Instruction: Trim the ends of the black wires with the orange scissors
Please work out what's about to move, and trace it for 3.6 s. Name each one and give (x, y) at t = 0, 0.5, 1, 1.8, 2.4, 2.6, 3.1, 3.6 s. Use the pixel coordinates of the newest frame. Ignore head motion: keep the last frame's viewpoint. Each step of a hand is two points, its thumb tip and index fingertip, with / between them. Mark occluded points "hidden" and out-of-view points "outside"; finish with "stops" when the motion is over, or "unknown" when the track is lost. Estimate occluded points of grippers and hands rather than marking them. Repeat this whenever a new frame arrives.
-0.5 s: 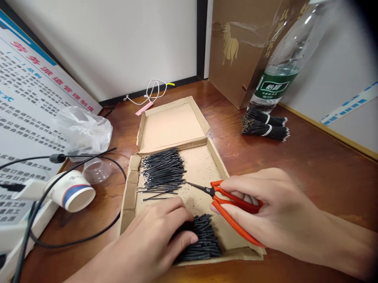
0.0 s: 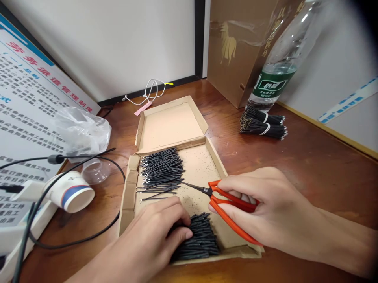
orange-handled scissors: (223, 199) (222, 213) (220, 218) (220, 218) (220, 222) (220, 218) (220, 219) (220, 222)
left hand: (185, 226)/(188, 236) (176, 208)/(179, 216) (177, 208)/(182, 223) (178, 211)/(178, 225) (181, 212)/(175, 222) (182, 210)/(173, 219) stops
right hand: (221, 196)/(218, 202) (220, 212)/(241, 231) (217, 215)/(236, 236) (221, 211)/(234, 231) (218, 219)/(233, 236) (218, 216)/(237, 234) (215, 218)/(230, 234) (216, 223)/(228, 235)

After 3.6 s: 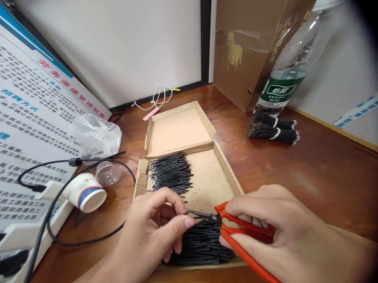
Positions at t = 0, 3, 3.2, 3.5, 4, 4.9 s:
orange-handled scissors: (231, 226) hidden (232, 214) (231, 217) stops
short black wire: (179, 215) (180, 203) (179, 204) stops
left hand: (195, 214)/(183, 218) (183, 204)/(190, 213) (182, 205)/(190, 215) (187, 206)/(190, 219) (186, 205)/(191, 218) (185, 205)/(186, 222)

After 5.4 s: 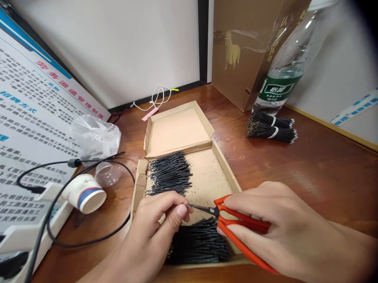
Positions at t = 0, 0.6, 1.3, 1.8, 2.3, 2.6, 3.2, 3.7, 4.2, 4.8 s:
orange-handled scissors: (229, 219) (230, 220) (231, 220) (229, 216) (231, 201) (231, 200) (230, 207) (229, 217) stops
short black wire: (177, 205) (177, 206) (176, 205) (177, 204) (168, 190) hidden hidden hidden hidden hidden
left hand: (185, 206)/(187, 224) (184, 206)/(187, 226) (185, 206)/(188, 222) (184, 207)/(189, 221) (170, 188)/(174, 190) (176, 191)/(180, 194) (184, 211)/(187, 221) (184, 206)/(185, 218) (184, 208)/(187, 220) (183, 207)/(189, 221)
right hand: (226, 216)/(246, 236) (229, 216)/(235, 231) (229, 217)/(238, 232) (228, 215)/(243, 233) (224, 200)/(226, 208) (224, 198)/(230, 210) (227, 205)/(227, 211) (224, 213)/(237, 227) (224, 214)/(237, 230) (229, 213)/(248, 236)

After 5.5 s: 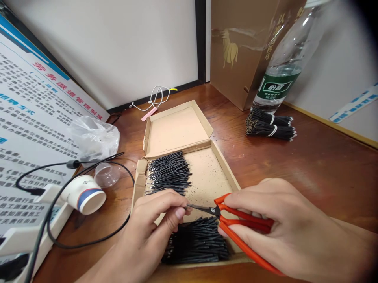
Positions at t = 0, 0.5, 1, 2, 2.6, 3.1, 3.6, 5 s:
orange-handled scissors: (230, 219) (230, 219) (229, 219) (230, 221) (231, 216) (232, 210) (234, 204) (229, 215)
short black wire: hidden hidden hidden hidden hidden hidden (183, 209) (176, 206)
left hand: (182, 208)/(190, 220) (183, 209)/(192, 219) (182, 208)/(191, 223) (183, 208)/(191, 223) (183, 207)/(188, 220) (180, 193)/(183, 190) (183, 207)/(185, 217) (185, 206)/(190, 221)

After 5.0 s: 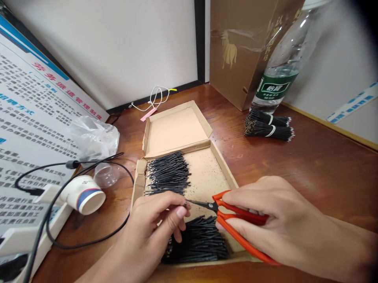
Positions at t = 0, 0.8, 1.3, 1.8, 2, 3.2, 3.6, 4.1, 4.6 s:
orange-handled scissors: (228, 215) (228, 218) (228, 217) (230, 204) (230, 203) (229, 217) stops
short black wire: (175, 206) (175, 208) (175, 208) (162, 194) hidden hidden hidden hidden hidden
left hand: (184, 206)/(190, 221) (185, 209)/(187, 220) (186, 210)/(184, 220) (168, 191)/(169, 194) (165, 179)/(170, 181) (186, 206)/(187, 217) (187, 208)/(188, 220) stops
right hand: (225, 212)/(248, 233) (223, 216)/(239, 232) (224, 215)/(251, 236) (225, 202)/(226, 209) (224, 199)/(229, 211) (223, 211)/(242, 228) (227, 211)/(244, 231) (225, 211)/(245, 231) (225, 214)/(241, 233)

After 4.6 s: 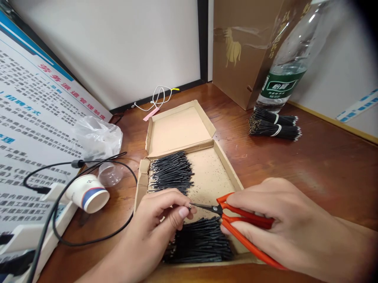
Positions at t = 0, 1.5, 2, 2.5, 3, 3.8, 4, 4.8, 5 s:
orange-handled scissors: (233, 218) (233, 220) (234, 223) (235, 222) (235, 222) (235, 208) (236, 202) (237, 199) (236, 207)
short black wire: (178, 206) (177, 214) (176, 213) (176, 211) (176, 211) (172, 198) (168, 185) hidden hidden
left hand: (188, 206)/(193, 222) (194, 212)/(190, 219) (194, 210)/(188, 219) (193, 210)/(189, 219) (193, 210)/(189, 219) (182, 198)/(182, 207) (171, 182)/(175, 185) (195, 216)/(196, 228) (191, 205)/(189, 215)
right hand: (229, 215)/(246, 234) (230, 217)/(249, 235) (230, 219)/(235, 226) (231, 219)/(243, 235) (231, 222)/(245, 236) (232, 203)/(237, 217) (230, 199)/(246, 215) (225, 200)/(246, 212) (225, 204)/(254, 219)

